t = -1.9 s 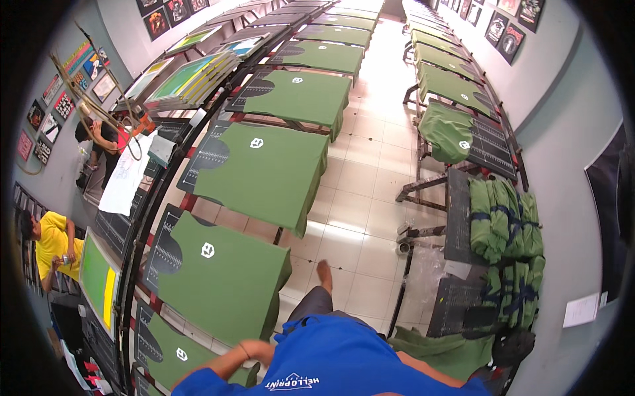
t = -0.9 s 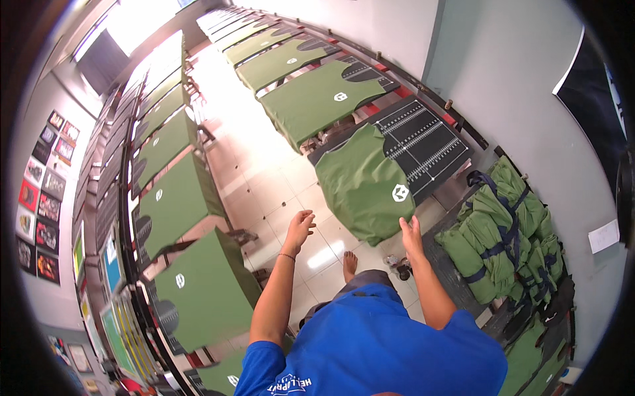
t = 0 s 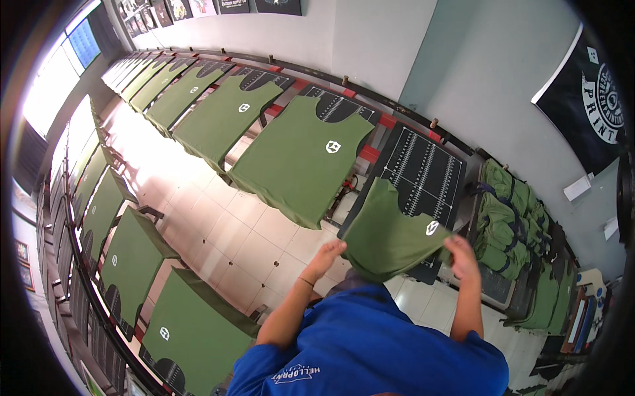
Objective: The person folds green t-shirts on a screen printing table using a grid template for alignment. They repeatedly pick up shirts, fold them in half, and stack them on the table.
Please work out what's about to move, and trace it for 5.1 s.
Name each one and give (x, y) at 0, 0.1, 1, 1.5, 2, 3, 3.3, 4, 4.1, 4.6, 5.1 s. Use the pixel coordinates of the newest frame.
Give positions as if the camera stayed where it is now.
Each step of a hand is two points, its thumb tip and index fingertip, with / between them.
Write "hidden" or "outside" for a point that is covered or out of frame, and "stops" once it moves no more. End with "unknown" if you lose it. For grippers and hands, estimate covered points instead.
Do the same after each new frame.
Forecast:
green sleeveless shirt (top of stack): (389, 236) (392, 237) (300, 121) (293, 112) (298, 151) (298, 155) (295, 155) (319, 35) (306, 25) (214, 32) (216, 53)
left hand: (342, 244)/(345, 250) (322, 219)/(331, 220) (252, 72)/(259, 73) (240, 103)/(248, 97) (245, 161)/(244, 157) (233, 182)/(234, 187) (229, 177)/(233, 182) (256, 4)/(263, 7) (238, 2)/(244, 4) (163, 13)/(168, 12) (178, 22)/(181, 24)
right hand: (449, 240)/(444, 237) (473, 229)/(467, 220) (395, 105)/(389, 103) (367, 135)/(374, 126) (333, 206)/(332, 206) (319, 221)/(324, 225) (318, 232)/(317, 236) (407, 26)/(402, 25) (388, 10)/(384, 9) outside (243, 9)/(248, 11)

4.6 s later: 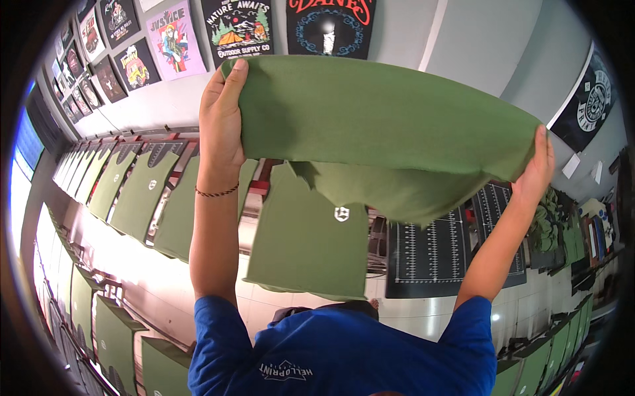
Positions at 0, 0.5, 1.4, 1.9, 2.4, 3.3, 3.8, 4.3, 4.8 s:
green sleeveless shirt (top of stack): (382, 134) (317, 151) (305, 242) (309, 235) (313, 235) (311, 235) (312, 239) (311, 242) (311, 201)
left hand: (242, 61)/(259, 63) (214, 90)/(221, 94) (242, 278)/(239, 285) (244, 274)/(237, 265) (276, 182)/(275, 178) (278, 166)/(274, 164) (250, 248)/(252, 250) (245, 281)/(249, 281) (247, 185)/(255, 183)
right hand: (542, 127)/(528, 121) (444, 107)/(434, 105) (372, 294)/(367, 292) (370, 288)/(381, 282) (362, 198)/(367, 194) (363, 175)/(367, 175) (368, 247)/(375, 244) (356, 294)/(355, 298) (385, 193)/(373, 192)

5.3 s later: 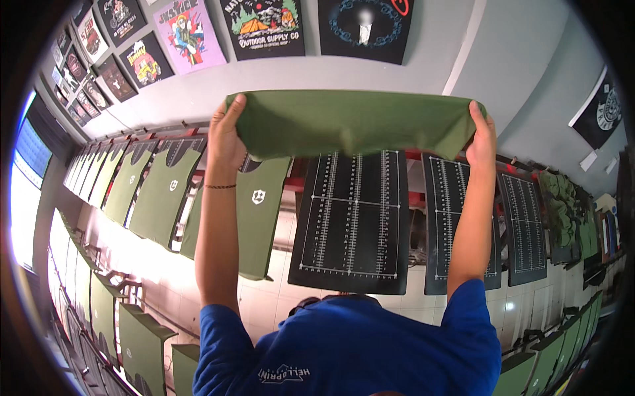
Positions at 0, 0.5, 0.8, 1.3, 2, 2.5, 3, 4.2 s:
green sleeveless shirt (top of stack): (352, 124) (232, 155) (210, 168) (205, 192) (232, 225) (241, 219) (238, 222) (113, 126)
left hand: (238, 98)/(247, 95) (116, 127)/(123, 124) (145, 122)/(152, 122) (154, 192)/(159, 193) (184, 251)/(186, 255) (187, 253)/(190, 248) (180, 244)/(186, 244) (83, 116)/(88, 112)
right hand: (481, 106)/(469, 102) (360, 61)/(349, 71) (285, 83)/(284, 88) (261, 198)/(270, 200) (273, 277)/(275, 275) (278, 274)/(293, 272) (268, 271)/(272, 280) (126, 66)/(139, 64)

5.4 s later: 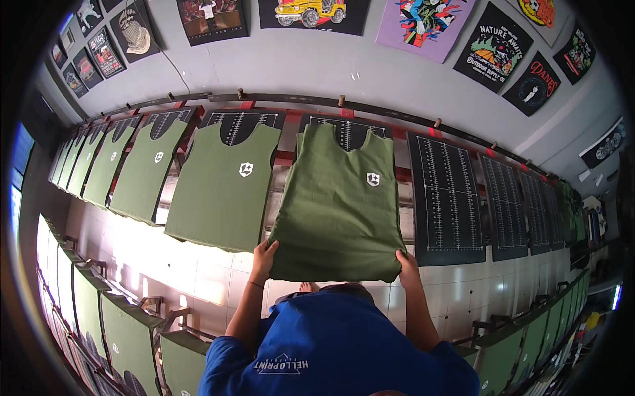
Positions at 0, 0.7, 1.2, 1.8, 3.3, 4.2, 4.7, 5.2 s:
green sleeveless shirt (top of stack): (337, 210) (339, 214) (338, 206) (346, 185) (202, 96) (208, 198) (217, 189) (216, 190)
left hand: (277, 240)/(280, 243) (278, 259)/(279, 262) (281, 261)/(281, 260) (281, 205)/(283, 202) (111, 74)/(119, 75) (162, 230)/(170, 232) (171, 231)/(177, 224) (165, 219)/(172, 220)
right hand: (401, 250)/(395, 247) (398, 269)/(393, 268) (393, 262)/(391, 259) (416, 207)/(404, 209) (276, 16)/(279, 27) (265, 246)/(267, 244) (266, 239)/(277, 237) (266, 236)/(264, 238)

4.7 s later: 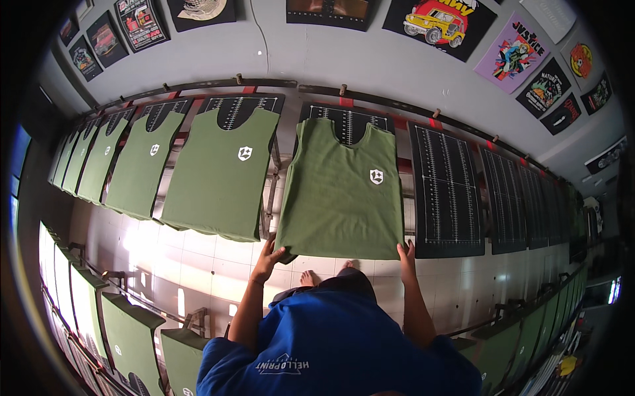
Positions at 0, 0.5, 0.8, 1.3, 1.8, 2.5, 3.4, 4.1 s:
green sleeveless shirt (top of stack): (342, 196) (341, 197) (353, 140) (353, 29) (226, 91) (193, 148) (219, 183) (212, 178)
left hand: (282, 248)/(280, 238) (284, 236)/(288, 236) (296, 96)/(299, 103) outside (120, 40)/(129, 43) (126, 154)/(128, 164) (169, 225)/(171, 221) (160, 208)/(169, 209)
right hand: (400, 244)/(401, 240) (406, 242)/(396, 244) (435, 121)/(419, 121) (487, 29)/(473, 21) outside (252, 152)/(260, 153) (265, 244)/(267, 242) (260, 225)/(259, 227)

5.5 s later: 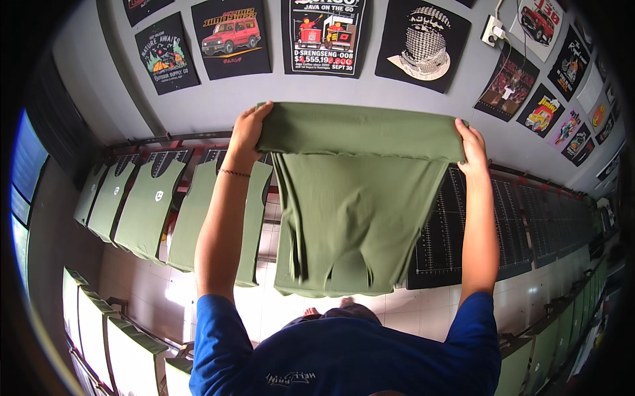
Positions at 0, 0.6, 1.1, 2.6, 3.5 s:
green sleeveless shirt (top of stack): (357, 188) (334, 228) (332, 244) (341, 105) (175, 182)
left hand: (268, 99)/(277, 103) (270, 258)/(275, 259) (272, 291)/(276, 291) (265, 68)/(273, 73) (127, 118)/(136, 121)
right hand: (461, 118)/(453, 121) (407, 263)/(403, 260) (398, 294)/(392, 291) (438, 70)/(424, 73) (246, 78)/(251, 89)

